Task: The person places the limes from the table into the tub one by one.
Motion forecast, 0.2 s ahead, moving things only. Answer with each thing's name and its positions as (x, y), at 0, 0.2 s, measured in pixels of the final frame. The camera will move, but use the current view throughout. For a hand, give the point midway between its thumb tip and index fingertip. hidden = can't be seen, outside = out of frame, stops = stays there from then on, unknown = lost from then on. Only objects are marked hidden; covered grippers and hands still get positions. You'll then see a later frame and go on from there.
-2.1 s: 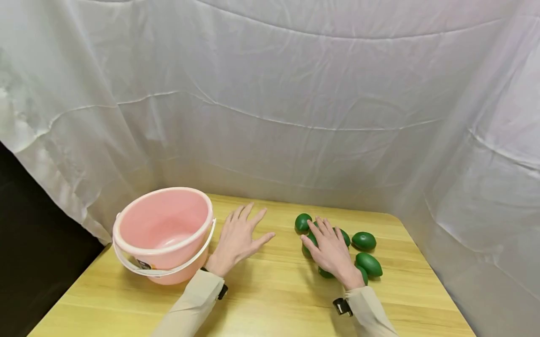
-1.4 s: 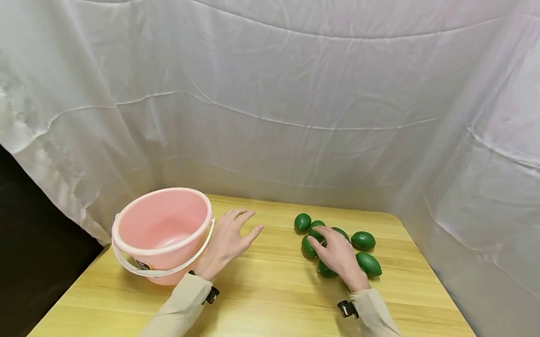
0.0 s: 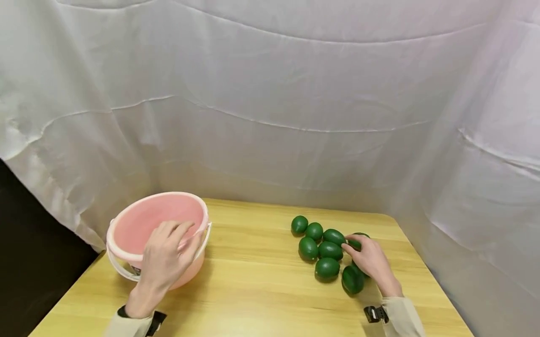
left hand: (199, 229) (188, 233)

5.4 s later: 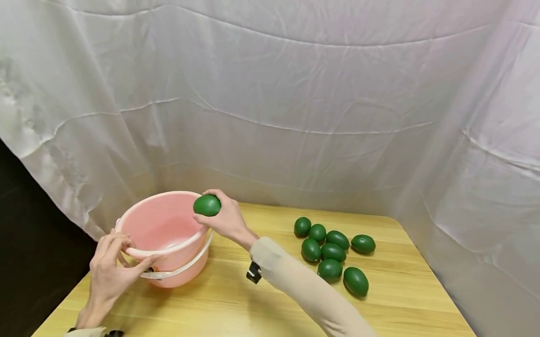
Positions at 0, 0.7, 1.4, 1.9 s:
green lime: (207, 206) (197, 213) (163, 243) (163, 243)
right hand: (201, 205) (191, 213) (191, 215) (210, 213)

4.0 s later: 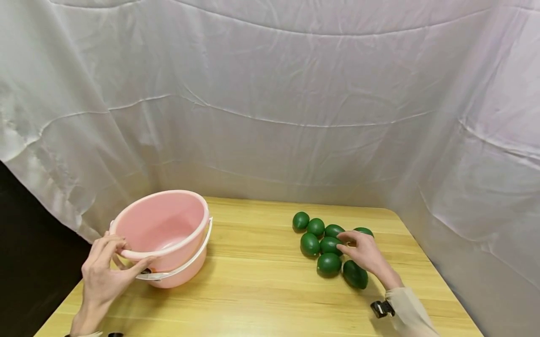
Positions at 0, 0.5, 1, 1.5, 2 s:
green lime: (355, 274) (355, 274) (354, 272) (359, 253) (358, 236)
right hand: (338, 241) (348, 260) (348, 269) (356, 252) (350, 233)

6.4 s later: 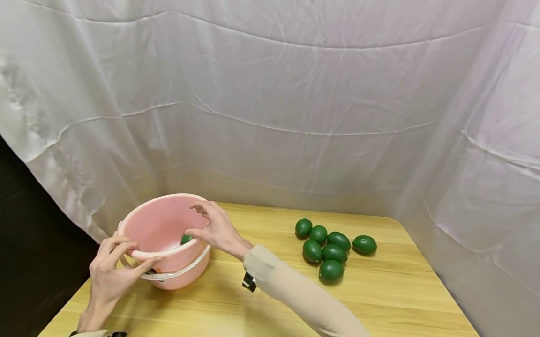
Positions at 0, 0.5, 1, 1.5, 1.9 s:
right hand: (189, 220) (199, 215) (222, 219) (245, 230) (264, 238)

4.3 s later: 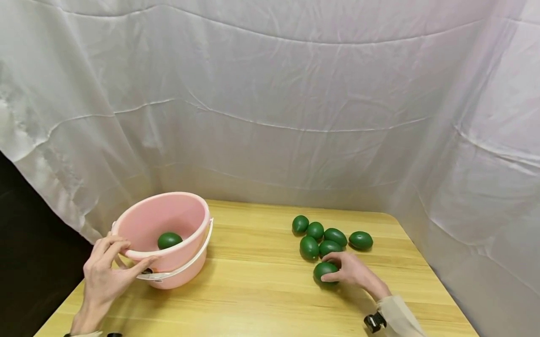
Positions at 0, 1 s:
green lime: (326, 273) (321, 247)
right hand: (323, 270) (313, 245)

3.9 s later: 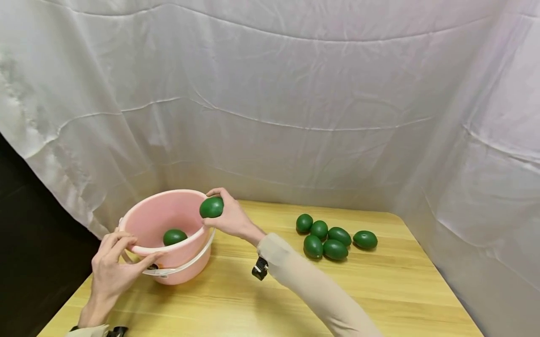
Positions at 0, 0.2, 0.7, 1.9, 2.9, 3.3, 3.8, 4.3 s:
green lime: (212, 208) (206, 208) (204, 208) (173, 242) hidden hidden hidden hidden
right hand: (206, 208) (202, 209) (198, 209) (202, 212) (244, 225) (254, 231) (278, 238) (302, 236)

